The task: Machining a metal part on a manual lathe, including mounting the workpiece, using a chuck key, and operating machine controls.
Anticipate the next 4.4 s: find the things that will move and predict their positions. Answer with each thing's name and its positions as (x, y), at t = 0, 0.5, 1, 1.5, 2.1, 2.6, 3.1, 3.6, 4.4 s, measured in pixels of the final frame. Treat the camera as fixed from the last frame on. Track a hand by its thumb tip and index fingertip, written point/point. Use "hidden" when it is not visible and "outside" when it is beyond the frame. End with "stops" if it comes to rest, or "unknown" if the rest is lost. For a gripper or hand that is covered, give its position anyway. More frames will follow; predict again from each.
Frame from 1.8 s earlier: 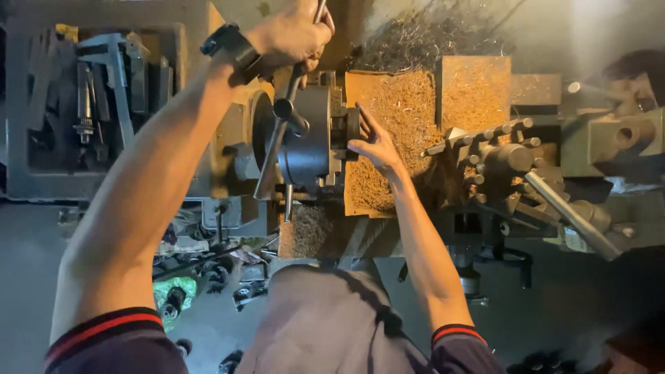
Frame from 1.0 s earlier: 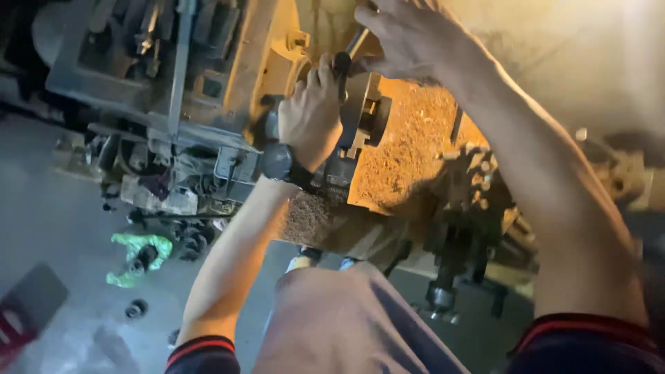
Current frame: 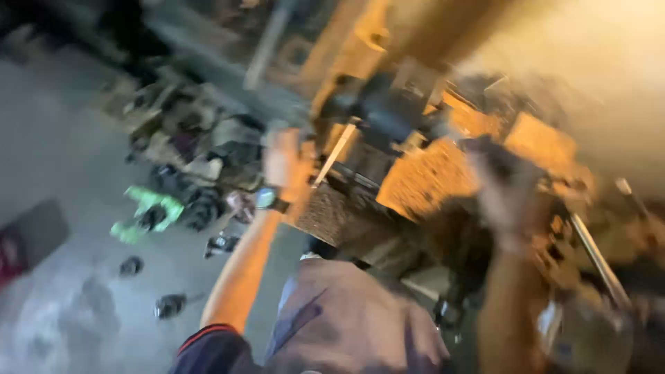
T-handle chuck key: (480, 151) (419, 239) (420, 241) (431, 239) (429, 242) (480, 196) (453, 73) (453, 61) (467, 30)
black switch lever: (289, 134) (289, 125) (272, 123) (295, 143) stops
left hand: (309, 152)/(308, 142) (291, 133)/(282, 137) (274, 139)/(273, 122) (351, 193)/(351, 187) (385, 200)/(387, 196) (389, 183)/(392, 183) (345, 161)/(352, 157) (400, 69)/(409, 42) (450, 94)/(459, 62)
right hand: (475, 153)/(471, 144) (411, 247)/(410, 241) (411, 247)/(409, 244) (424, 246)/(421, 240) (423, 249)/(420, 246) (477, 199)/(478, 182) (466, 69)/(442, 66) (434, 84)/(455, 38) (489, 62)/(530, 47)

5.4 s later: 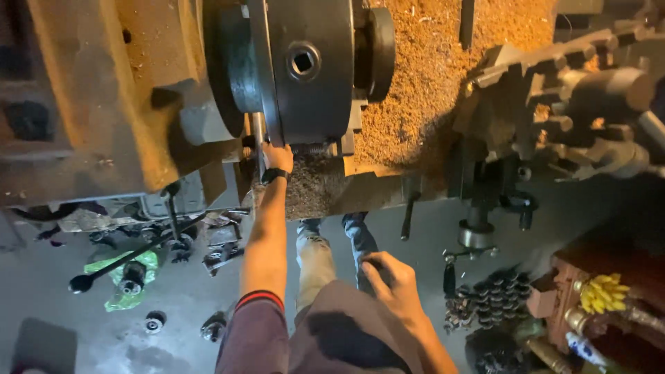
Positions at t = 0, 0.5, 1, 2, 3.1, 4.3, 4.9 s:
cross-slide crank with dial: (473, 244) (473, 244) (473, 244) (457, 243) (448, 247) (419, 246) (412, 241)
black carriage handwheel: (514, 203) (514, 203) (488, 194) (462, 189) (447, 191) (459, 197) (466, 201)
lathe carriage with tool post: (613, 93) (613, 93) (475, 69) (393, 56) (368, 55) (382, 88) (371, 84)
left hand: (288, 141)/(276, 139) (239, 196)/(231, 196) (134, 207)/(134, 210) (435, 261)/(413, 255) (463, 279)/(449, 280) (427, 242)/(418, 235) (428, 239)/(418, 240)
right hand: (366, 267)/(367, 260) (506, 235)/(499, 235) (510, 213)/(493, 221) (467, 213)/(461, 219) (420, 184)/(422, 188) (460, 182)/(461, 184) (461, 185)/(458, 191)

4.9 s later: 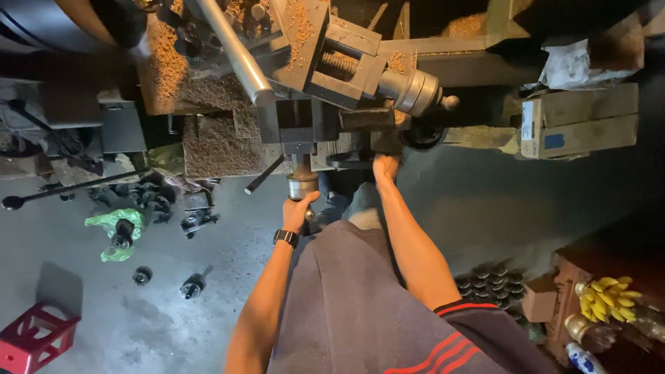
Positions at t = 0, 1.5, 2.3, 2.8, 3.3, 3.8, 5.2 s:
round lathe chuck: (52, 23) (52, 23) (52, 23) (52, 23) (52, 23) (52, 23) outside
hollow metal cylinder: (369, 119) (369, 119) (394, 106) (338, 185) (272, 205) (268, 206) (235, 194)
cross-slide crank with dial: (303, 197) (321, 194) stops
lathe carriage with tool post: (213, 10) outside stops
left hand: (316, 195)/(312, 198) (141, 156)/(119, 160) (143, 172)/(135, 162) (237, 162)/(239, 154) (221, 141)/(229, 135) (183, 124)/(192, 117) outside
right hand: (385, 155)/(387, 164) (470, 179)/(471, 178) (381, 120)/(378, 104) (333, 173)/(333, 168) (254, 203)/(258, 197) (249, 203)/(254, 197) (212, 200)/(226, 187)

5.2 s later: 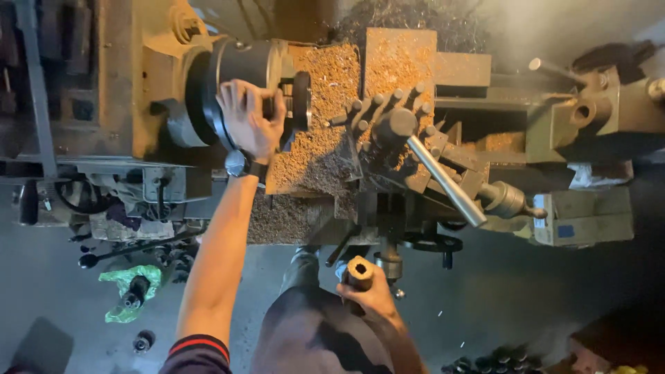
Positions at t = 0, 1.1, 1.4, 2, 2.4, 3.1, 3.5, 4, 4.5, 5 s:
round lathe chuck: (249, 91) (270, 92) (275, 94) (259, 95) stops
hollow metal cylinder: (359, 283) outside (247, 2) (431, 245) (483, 190) (476, 193) stops
cross-slide crank with dial: (391, 275) (391, 275) (391, 275) (391, 275) (391, 275) (391, 275) (391, 275) (401, 267) (403, 264) (392, 258)
black carriage handwheel: (431, 243) (431, 243) (431, 243) (431, 243) (431, 243) (431, 243) (428, 233) (439, 238) (430, 230) (426, 221)
lathe carriage with tool post: (399, 126) (399, 126) (399, 126) (399, 126) (399, 126) (399, 126) (399, 126) (380, 100) (366, 99) (346, 84)
black switch lever: (161, 195) (161, 195) (161, 195) hidden hidden (167, 190) (187, 180) stops
left hand: (281, 90)/(268, 93) (248, 129)/(263, 110) (256, 130)/(270, 113) (358, 219)/(365, 227) (421, 229)/(427, 231) (166, 187)/(160, 198) (332, 266)/(320, 257) (428, 307)/(408, 295) (380, 264)/(390, 264) (384, 254)/(387, 254)
right hand: (339, 288)/(346, 275) outside (197, 9)/outside (420, 255)/(426, 234) (465, 214)/(465, 198) (486, 270)/(488, 261) (457, 243)/(448, 249) (408, 247)/(412, 255) (454, 251)/(456, 254) (458, 239)/(458, 239)

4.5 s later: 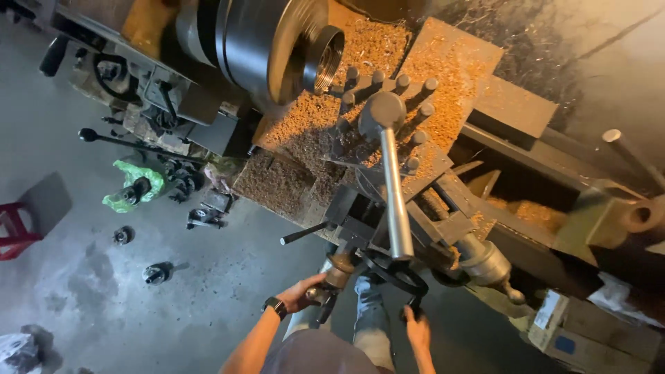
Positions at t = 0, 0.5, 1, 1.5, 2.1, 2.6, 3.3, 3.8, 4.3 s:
cross-slide crank with dial: (330, 283) (328, 273) (328, 273) (331, 273) (331, 273) (349, 287) (349, 287) (349, 287) (342, 291)
black carriage handwheel: (395, 273) (390, 260) (383, 260) (382, 258) (378, 259) (377, 268) (399, 276) stops
lathe carriage with tool post: (383, 113) (373, 91) (357, 122) (343, 128) (335, 119) (328, 84) (380, 122) stops
left hand: (317, 273)/(330, 280) (329, 268)/(334, 270) (330, 272)/(331, 267) (337, 274)/(328, 270) (337, 275)/(325, 272) (332, 275)/(310, 251) (421, 312)/(420, 295) (413, 315)/(414, 298) (348, 312)/(348, 299)
right hand: (407, 305)/(408, 310) (410, 294)/(413, 295) (406, 265)/(411, 269) (412, 271)/(409, 270) (412, 272)/(408, 271) (432, 283)/(425, 281) (454, 177)/(468, 168) (576, 168)/(575, 165) outside

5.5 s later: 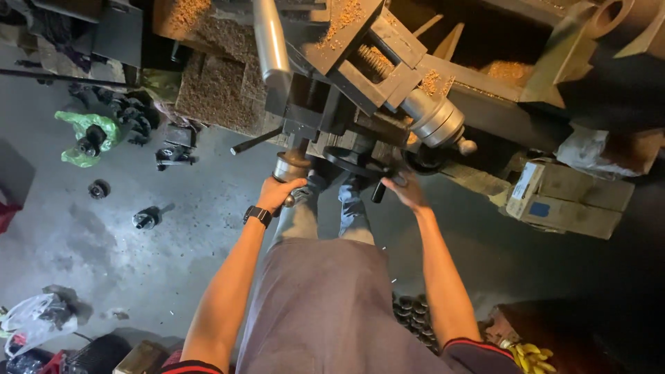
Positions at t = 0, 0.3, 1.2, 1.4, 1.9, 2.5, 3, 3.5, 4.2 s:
lathe carriage with tool post: (286, 8) (289, 3) outside outside outside outside outside outside outside
left hand: (304, 183)/(296, 178) (305, 182)/(298, 181) (364, 165)/(338, 159) (355, 159)/(343, 161) (356, 160)/(337, 157) (350, 160)/(346, 164) (365, 164)/(331, 150) (354, 153)/(342, 154) (355, 154)/(347, 155)
right hand: (384, 180)/(399, 168) (374, 178)/(379, 166) (366, 175)/(378, 171) (378, 179)/(386, 163) (370, 173)/(379, 163) (381, 179)/(393, 171) (367, 173)/(377, 166) (383, 177)/(393, 173) (389, 181)/(400, 174)

